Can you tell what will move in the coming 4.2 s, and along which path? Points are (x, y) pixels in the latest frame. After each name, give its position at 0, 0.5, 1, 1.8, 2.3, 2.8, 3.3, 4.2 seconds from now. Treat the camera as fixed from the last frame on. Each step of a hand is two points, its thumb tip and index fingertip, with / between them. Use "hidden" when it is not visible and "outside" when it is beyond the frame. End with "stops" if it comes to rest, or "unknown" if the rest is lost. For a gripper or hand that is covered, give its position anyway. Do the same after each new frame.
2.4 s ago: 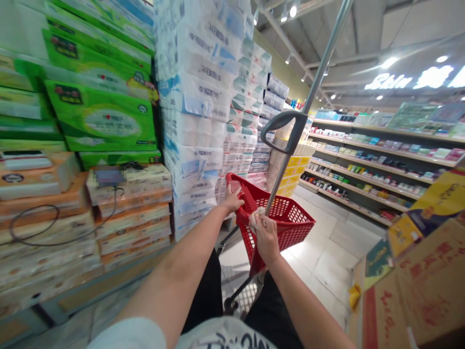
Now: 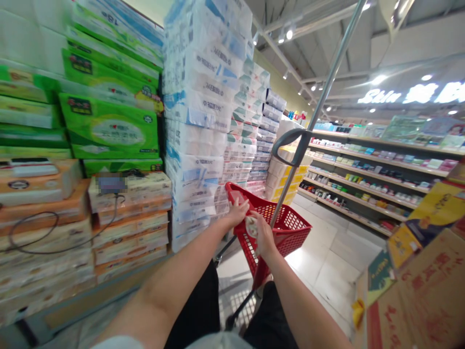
small white cleaning cloth: (251, 226) (254, 230) (250, 237) (248, 241) (252, 241) (257, 240) (256, 238) (260, 219)
left hand: (252, 209)/(253, 201) (249, 225)/(257, 219) (254, 216)/(253, 222) (264, 222)/(256, 230) (267, 219)/(260, 229) (267, 217)/(263, 223) (263, 212)/(267, 209) (262, 220)/(265, 214)
right hand: (261, 217)/(250, 212) (261, 217)/(258, 210) (259, 224)/(254, 228) (265, 228)/(260, 233) (268, 230)/(263, 233) (268, 225)/(264, 231) (267, 223)/(262, 221) (268, 223)/(264, 228)

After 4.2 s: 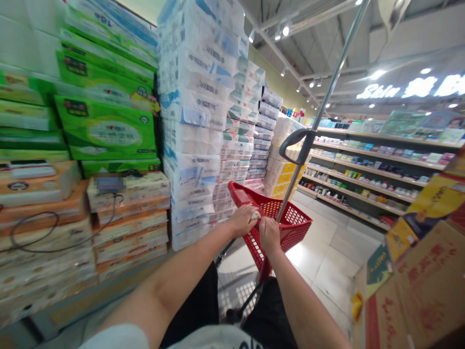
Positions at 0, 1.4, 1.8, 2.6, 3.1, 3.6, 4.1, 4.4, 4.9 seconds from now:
left hand: (257, 217)/(260, 211) (266, 224)/(260, 226) (265, 228)/(260, 227) (267, 218)/(263, 223) stops

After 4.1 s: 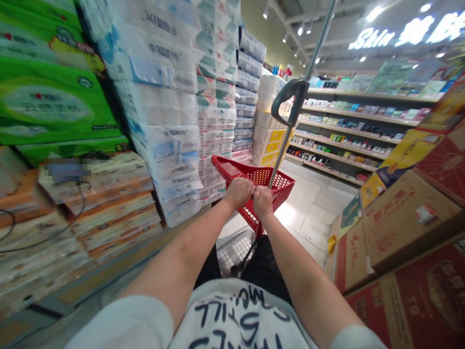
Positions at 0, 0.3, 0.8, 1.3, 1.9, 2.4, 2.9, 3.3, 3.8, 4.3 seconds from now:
red shopping cart with metal pole: (261, 187) (261, 185) (260, 184) (258, 185) (261, 191) (260, 180) (258, 171) (258, 169) (258, 171) (260, 174)
small white cleaning cloth: hidden hidden hidden hidden (253, 194) (250, 191) (249, 186) (248, 182) (247, 178) (245, 177)
left hand: (253, 187)/(251, 191) (251, 183)/(249, 189) (252, 185)/(249, 190) (252, 190)/(250, 194) (250, 198)/(254, 191) (245, 193)/(251, 192) (244, 177)/(247, 177) (244, 176)/(247, 179) (242, 180)/(247, 178) (239, 181)/(246, 176)
right hand: (258, 188)/(254, 194) (256, 188)/(253, 195) (255, 188)/(252, 195) (255, 191)/(253, 198) (257, 193)/(253, 198) (255, 193)/(250, 197) (250, 179)/(246, 183) (251, 179)/(247, 183) (252, 181)/(247, 185) (254, 183)/(250, 188)

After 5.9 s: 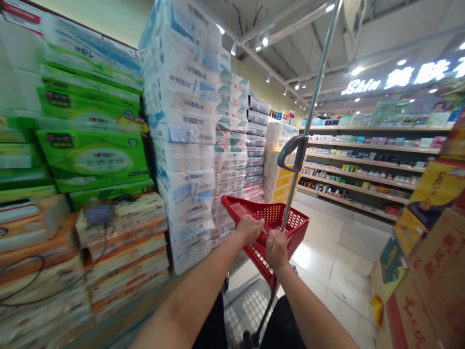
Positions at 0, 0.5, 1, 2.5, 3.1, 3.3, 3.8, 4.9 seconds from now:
left hand: (265, 223)/(261, 231) (257, 229)/(261, 233) (262, 230)/(261, 236) (270, 228)/(264, 238) (270, 226)/(262, 238) (267, 234)/(265, 237) (260, 230)/(260, 236) (259, 217)/(266, 210)
right hand: (270, 234)/(266, 241) (268, 235)/(264, 241) (267, 235)/(263, 242) (270, 234)/(265, 240) (270, 233)/(265, 239) (270, 234)/(265, 242) (264, 234)/(261, 241) (259, 230)/(259, 222)

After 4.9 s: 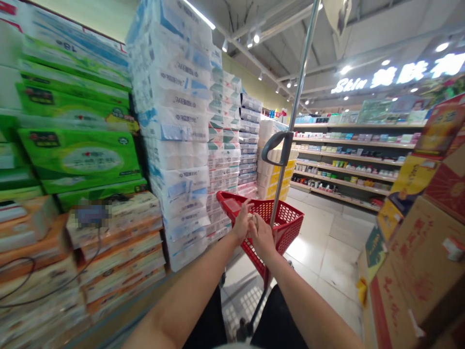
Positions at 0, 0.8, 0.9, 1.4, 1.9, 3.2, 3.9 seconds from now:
left hand: (252, 209)/(259, 203) (246, 219)/(252, 226) (245, 219)/(250, 228) (236, 218)/(241, 228) (234, 217)/(240, 224) (239, 220)/(249, 222) (240, 221)/(250, 221)
right hand: (253, 222)/(253, 215) (251, 224)/(250, 227) (251, 223)/(250, 228) (243, 225)/(242, 230) (238, 225)/(239, 228) (242, 228)/(243, 227) (243, 232)/(243, 226)

